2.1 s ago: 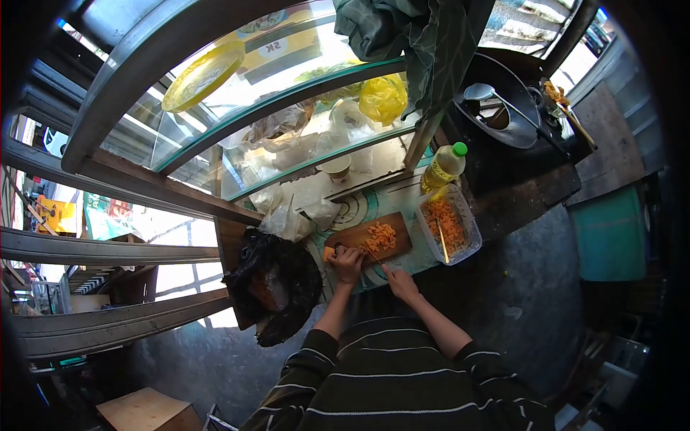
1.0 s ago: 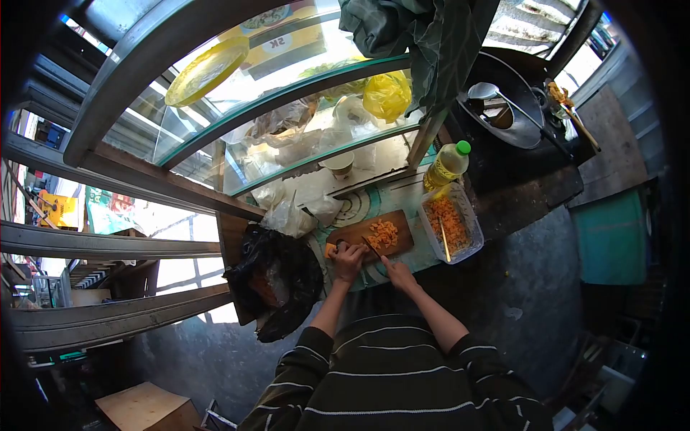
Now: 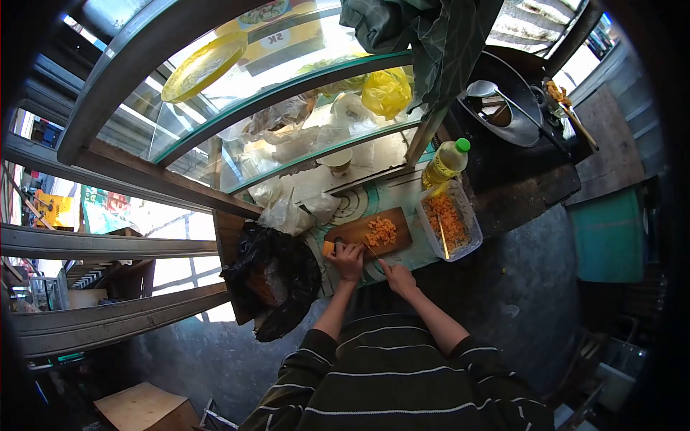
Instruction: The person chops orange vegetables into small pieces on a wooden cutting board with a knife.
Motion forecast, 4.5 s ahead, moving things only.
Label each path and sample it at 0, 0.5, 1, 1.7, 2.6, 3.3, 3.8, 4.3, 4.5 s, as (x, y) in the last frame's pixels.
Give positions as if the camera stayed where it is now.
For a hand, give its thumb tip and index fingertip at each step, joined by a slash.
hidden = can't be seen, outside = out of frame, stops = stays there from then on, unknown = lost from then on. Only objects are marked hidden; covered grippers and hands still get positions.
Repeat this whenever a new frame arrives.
small kitchen knife: (373, 253) (373, 251) (382, 260) (396, 257) (363, 262) (386, 243) (393, 248) stops
orange carrot chunk: (328, 248) (328, 248) (328, 248) (328, 248) (327, 248) (327, 247) (357, 243) stops
pile of diced carrot: (381, 232) (381, 232) (381, 232) (381, 232) (381, 232) (390, 230) stops
left hand: (363, 249)/(360, 246) (365, 248)/(362, 245) (369, 249)/(364, 245) (370, 242)/(365, 237) (332, 245)/(325, 235) (333, 251)/(325, 238) (362, 246)/(355, 234) stops
right hand: (380, 260)/(390, 277) (380, 259)/(390, 272) (389, 263)/(398, 283) (399, 261)/(403, 267) (372, 266)/(373, 276) (392, 248)/(388, 259) (399, 251)/(396, 264) (399, 253)/(396, 265) (397, 258)/(395, 272)

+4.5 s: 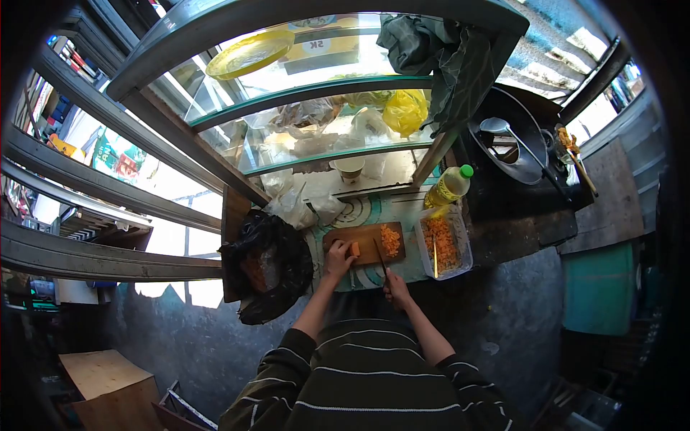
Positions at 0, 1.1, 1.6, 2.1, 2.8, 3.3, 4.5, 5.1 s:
small kitchen knife: (382, 261) (369, 263) (370, 258) (367, 255) (369, 259) (368, 260) (364, 257) (370, 259)
right hand: (388, 268)/(385, 282) (375, 269)/(377, 281) (374, 263)/(375, 278) (369, 260)/(374, 276) (374, 267)/(379, 286) (374, 266)/(378, 285) (368, 260)/(378, 280) (377, 267)/(382, 290)

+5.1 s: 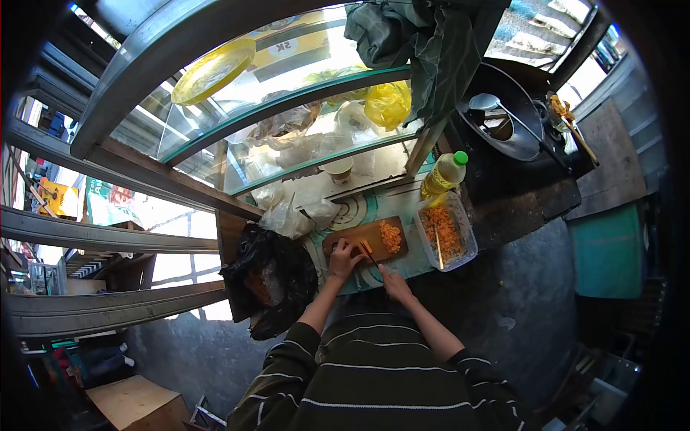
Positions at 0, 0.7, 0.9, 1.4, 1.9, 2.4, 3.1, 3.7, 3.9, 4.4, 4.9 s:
small kitchen knife: (372, 259) (387, 267) (382, 266) (382, 266) (383, 265) (378, 257) stops
left hand: (367, 256)/(354, 245) (368, 256)/(365, 248) (372, 254)/(367, 247) (372, 251)/(368, 244) (371, 250)/(370, 244) (371, 250)/(369, 245) (371, 249)/(369, 243) (371, 251)/(369, 248) stops
right hand: (380, 266)/(388, 288) (392, 269)/(394, 283) (387, 268)/(386, 278) (387, 269)/(388, 280) (390, 270)/(391, 281) (384, 261)/(388, 275) (382, 259)/(387, 273) (388, 265)/(387, 278) (382, 264)/(387, 277) (385, 264)/(390, 283) (384, 264)/(388, 277)

